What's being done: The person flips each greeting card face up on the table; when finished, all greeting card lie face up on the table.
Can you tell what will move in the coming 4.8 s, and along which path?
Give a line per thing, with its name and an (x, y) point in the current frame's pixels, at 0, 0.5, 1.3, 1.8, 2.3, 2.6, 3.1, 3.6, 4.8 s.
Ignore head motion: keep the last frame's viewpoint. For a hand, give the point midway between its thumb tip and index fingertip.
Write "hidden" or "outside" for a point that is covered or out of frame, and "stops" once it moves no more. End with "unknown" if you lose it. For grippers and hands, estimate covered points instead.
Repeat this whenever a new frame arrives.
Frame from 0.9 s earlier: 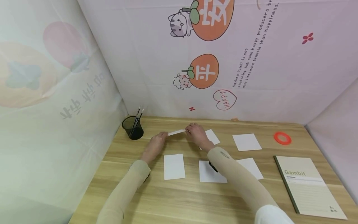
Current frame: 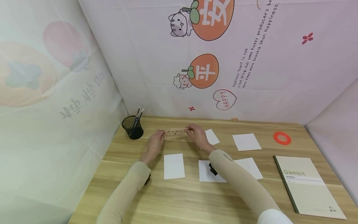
left hand: (169, 134) (170, 134) (171, 132) (172, 133) (171, 136) (171, 137) (170, 140) (169, 139) (181, 133)
right hand: (189, 130) (190, 128) (191, 126) (191, 126) (189, 130) (190, 130) (189, 131) (187, 132) (200, 125)

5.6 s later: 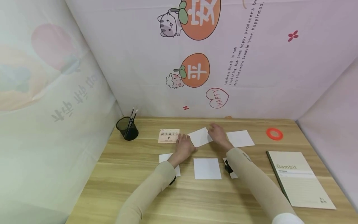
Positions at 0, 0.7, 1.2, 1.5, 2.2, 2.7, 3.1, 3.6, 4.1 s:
left hand: (196, 143) (199, 145) (199, 146) (199, 144) (199, 145) (197, 145) (194, 141) (193, 137) (193, 135)
right hand: (214, 128) (211, 130) (211, 130) (212, 130) (213, 133) stops

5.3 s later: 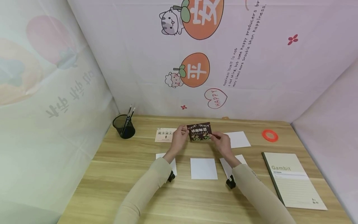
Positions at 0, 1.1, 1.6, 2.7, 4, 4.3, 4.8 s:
left hand: (191, 128) (193, 135) (195, 138) (193, 140) (197, 137) (204, 135) (216, 135)
right hand: (214, 135) (213, 132) (213, 137) (211, 141) (221, 137) (231, 135) (242, 136)

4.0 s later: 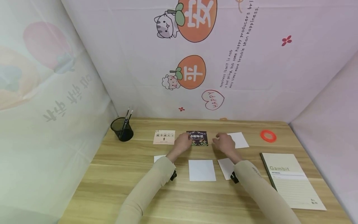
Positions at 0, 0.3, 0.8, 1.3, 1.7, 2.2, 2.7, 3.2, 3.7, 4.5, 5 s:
left hand: (195, 138) (201, 136) (213, 136) (225, 139) (230, 142) (231, 145) (231, 146) (231, 146) (231, 146) (230, 146) (226, 144)
right hand: (219, 138) (229, 136) (239, 137) (242, 136) (242, 137) (241, 137) (242, 135) (244, 134) (248, 135) (247, 135) (245, 136)

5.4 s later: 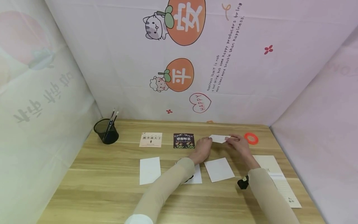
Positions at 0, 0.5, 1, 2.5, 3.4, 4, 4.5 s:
left hand: (212, 144) (212, 140) (211, 138) (214, 137) (213, 137) (210, 138) (211, 143)

